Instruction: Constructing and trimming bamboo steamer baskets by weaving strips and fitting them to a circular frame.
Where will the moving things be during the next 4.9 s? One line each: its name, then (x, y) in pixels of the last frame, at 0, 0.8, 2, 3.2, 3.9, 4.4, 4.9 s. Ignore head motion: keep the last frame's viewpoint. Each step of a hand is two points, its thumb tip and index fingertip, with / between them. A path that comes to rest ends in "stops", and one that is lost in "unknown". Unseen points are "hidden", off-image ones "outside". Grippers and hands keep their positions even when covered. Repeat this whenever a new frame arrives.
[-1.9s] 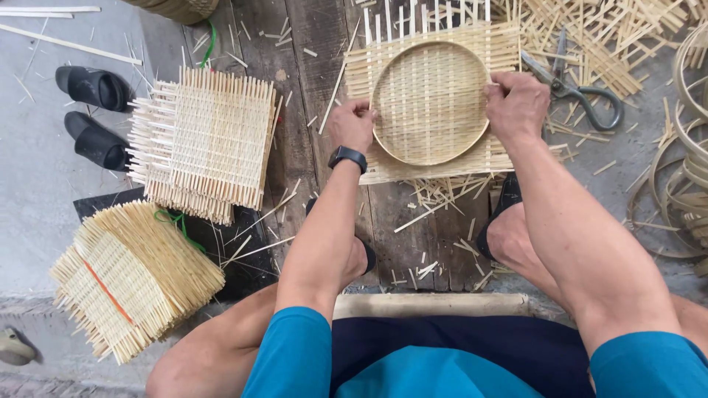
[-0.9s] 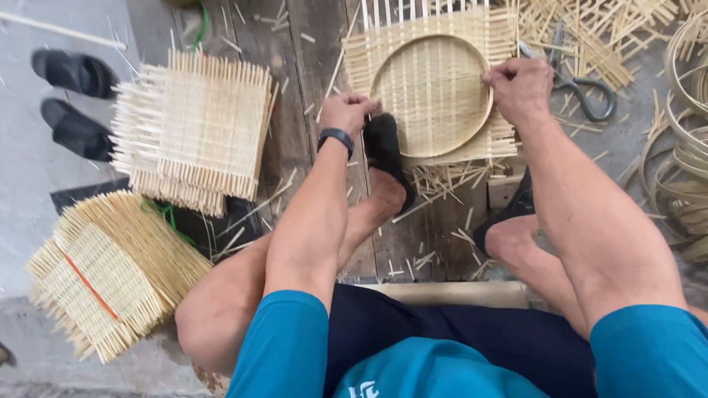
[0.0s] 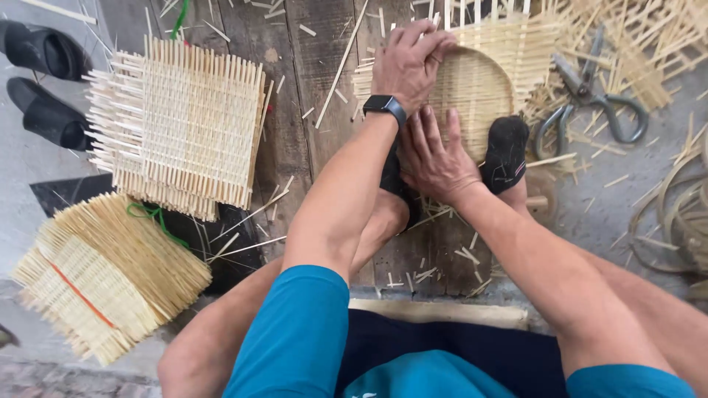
woven bamboo mat: (465, 94) (464, 119) (452, 136) (478, 109) (470, 141) (464, 144) (473, 140)
bamboo hoop: (456, 108) (462, 123) (452, 131) (460, 112) (456, 138) (451, 137) (457, 136)
round wooden mold: hidden hidden hidden (464, 110) (464, 135) (459, 134) (465, 135)
large metal scissors: (584, 96) (584, 96) (584, 96) (582, 99) (624, 119) (534, 149) (522, 130)
left hand: (450, 49)/(447, 39) (460, 48)/(455, 46) (394, 87)/(388, 91) (478, 123)/(408, 84) (454, 165)/(467, 96) (466, 164)/(463, 98) (476, 158)/(460, 93)
right hand: (404, 176)/(406, 126) (478, 55)/(475, 49) (416, 62)/(439, 60) (576, 156)/(610, 135) (589, 160)/(588, 158) (522, 174)/(530, 179) (539, 154)/(566, 145)

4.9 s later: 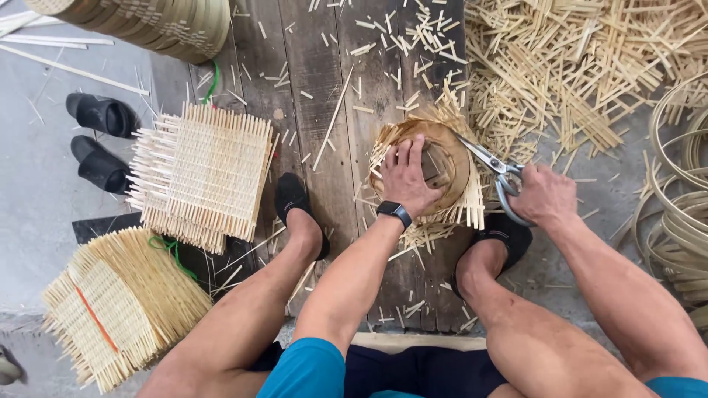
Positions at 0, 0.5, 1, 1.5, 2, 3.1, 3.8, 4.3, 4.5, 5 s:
woven bamboo mat: (429, 168) (430, 170) (428, 173) (425, 169) (424, 158) (421, 156) (421, 161) stops
large metal scissors: (496, 167) (492, 154) (496, 156) (499, 147) (498, 144) (570, 182) (510, 174) (495, 147) (494, 145) (484, 139)
left hand: (443, 187)/(418, 133) (443, 192)/(428, 136) (433, 202)/(437, 143) (440, 188)/(408, 130) (460, 165)/(423, 140) (450, 172)/(386, 138) (447, 181)/(395, 135) (442, 189)/(398, 132) (436, 192)/(401, 128) (425, 203)/(415, 131)
right hand: (503, 183)/(528, 176) (507, 171)/(526, 166) (511, 167)/(531, 160) (508, 168)/(543, 150) (498, 164)/(530, 143) (538, 198)/(555, 203) (511, 189)/(542, 180) (499, 166)/(529, 154) (504, 165)/(531, 154) (490, 158)/(524, 142)

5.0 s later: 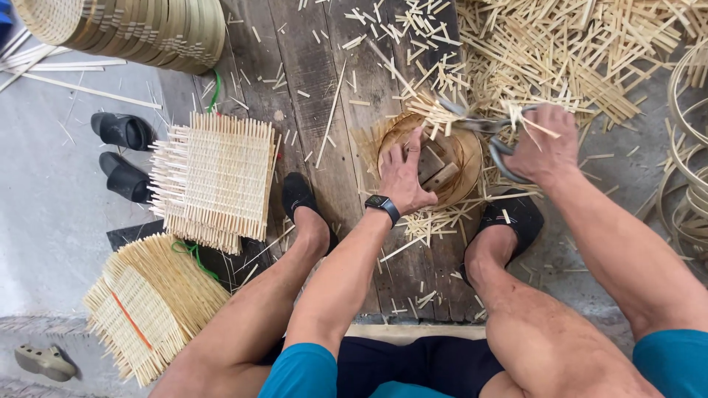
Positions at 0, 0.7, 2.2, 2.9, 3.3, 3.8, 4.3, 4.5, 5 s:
woven bamboo mat: (425, 158) (424, 156) (434, 169) (435, 181) (436, 184) (426, 180) (432, 188) (429, 168) (426, 161)
bamboo hoop: (429, 160) (424, 159) (434, 169) (435, 181) (436, 184) (426, 180) (432, 188) (429, 168) (426, 161)
round wooden mold: (431, 161) (426, 159) (436, 169) (434, 184) (434, 187) (424, 182) (430, 187) (427, 166) (426, 160)
large metal scissors: (490, 126) (519, 123) (497, 131) (563, 131) stops
comb-like woven bamboo offcut: (465, 115) (527, 141) (557, 143) (597, 118) stops
left hand: (432, 197)/(414, 125) (448, 191)/(412, 127) (443, 208)/(459, 152) (454, 128)/(446, 122) (463, 143)/(456, 138) (390, 129)/(388, 136) (387, 166)/(384, 166) (385, 187)/(395, 185) (403, 196)/(393, 182)
right hand: (499, 145)/(535, 124) (528, 141)/(539, 140) (521, 140)/(537, 130) (506, 168)/(531, 143) (478, 174)/(479, 171) (473, 180)/(482, 182) (480, 177)/(484, 182) (474, 183)/(467, 187) (466, 182)/(469, 180)

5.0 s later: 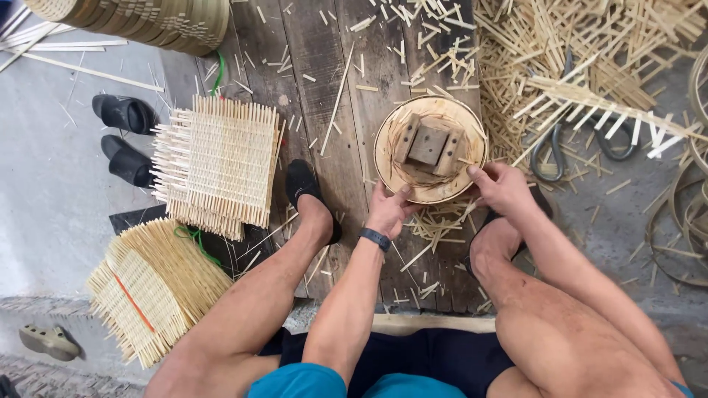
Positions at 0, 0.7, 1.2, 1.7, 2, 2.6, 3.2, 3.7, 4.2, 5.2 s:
woven bamboo mat: (430, 149) (462, 128) (352, 131) (357, 141) (402, 151) (431, 115) (59, 9) hidden hidden hidden
bamboo hoop: (430, 149) (464, 128) (352, 131) (357, 141) (402, 151) (431, 115) (59, 9) hidden hidden hidden
round wooden mold: (430, 148) (470, 151) (458, 150) (462, 183) (460, 180) (425, 163) stops
woven bamboo mat: (232, 161) (232, 161) (232, 161) (232, 161) (232, 161) (232, 161) (232, 161) (232, 161) (239, 149) (416, 130)
left hand: (406, 184)/(396, 170) (418, 147)/(425, 142) (280, 118)/(303, 135) (284, 114)/(302, 115) (353, 104)/(359, 107) (399, 184)/(412, 160) (106, 8)/(106, 7) (218, 68)/(190, 45) (269, 178)/(254, 169) (382, 205)/(393, 188)
right hand: (470, 171)/(473, 169) (485, 150)/(459, 136) (502, 158)/(475, 140) (505, 175)/(499, 164) (492, 174)/(494, 175) (509, 185)/(510, 183) (518, 213)/(517, 208) (512, 202)/(511, 200) (506, 194)/(515, 194) (549, 144)/(511, 146)

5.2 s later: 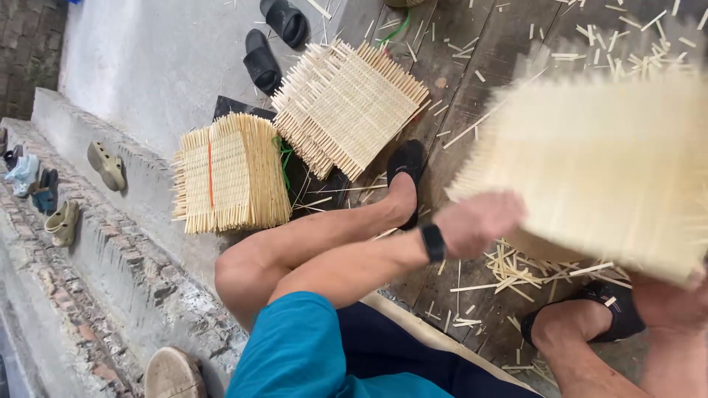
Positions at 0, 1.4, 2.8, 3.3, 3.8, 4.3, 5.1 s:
woven bamboo mat: (592, 166) (547, 183) (584, 194) stops
bamboo hoop: hidden outside (639, 336) (640, 260) (604, 222) (571, 191) (571, 188)
left hand: (495, 215)/(517, 206) (483, 170)/(469, 153) (603, 160)/(613, 229) (558, 135)/(581, 174) (525, 116)/(522, 142) (506, 168)/(500, 158) (504, 170)/(498, 163)
right hand: (702, 249)/(653, 231) outside (610, 242)/(637, 228) outside outside (643, 212)/(658, 202) (640, 208)/(655, 203)

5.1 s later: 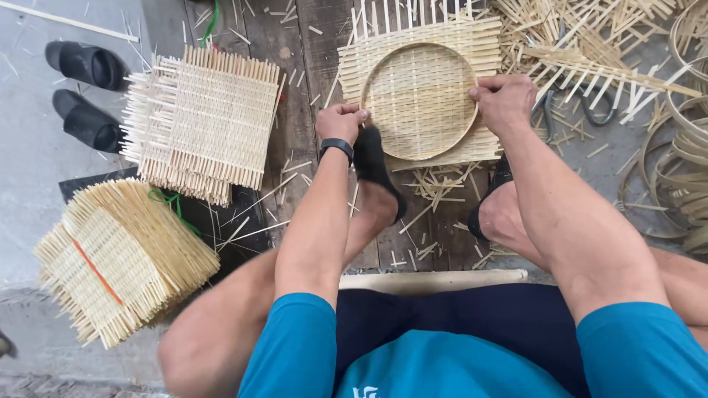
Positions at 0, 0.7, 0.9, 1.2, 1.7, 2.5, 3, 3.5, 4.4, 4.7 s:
round wooden mold: hidden hidden hidden hidden hidden hidden hidden (412, 84) (404, 76) (400, 73)
large metal scissors: (570, 97) (570, 97) (570, 97) (570, 97) (570, 97) (570, 97) (570, 97) (555, 106) (633, 5) (584, 53)
woven bamboo mat: (420, 94) (420, 94) (419, 74) (425, 54) (410, 74) (412, 94) (406, 87) (430, 68) (422, 53) (418, 51)
bamboo hoop: (420, 102) (423, 109) (423, 103) (424, 91) (418, 97) (418, 107) (404, 94) (413, 84) (404, 76) (400, 73)
left hand: (364, 114)/(357, 110) (367, 118)/(359, 116) (382, 74)/(369, 60) (400, 46)/(402, 42) (397, 39)/(395, 51) (361, 86)/(358, 92) (402, 65)/(388, 43) (399, 138)/(415, 121) (426, 93)/(360, 66) (424, 88)/(363, 59)
right hand: (474, 91)/(481, 82) (478, 98)/(485, 90) (410, 133)/(419, 85) (395, 148)/(388, 107) (417, 37)/(417, 38) (360, 65)/(383, 64) (589, 44)/(611, 33) (537, 135)/(578, 105) (629, 15)/(662, 16) (574, 89)/(588, 87)

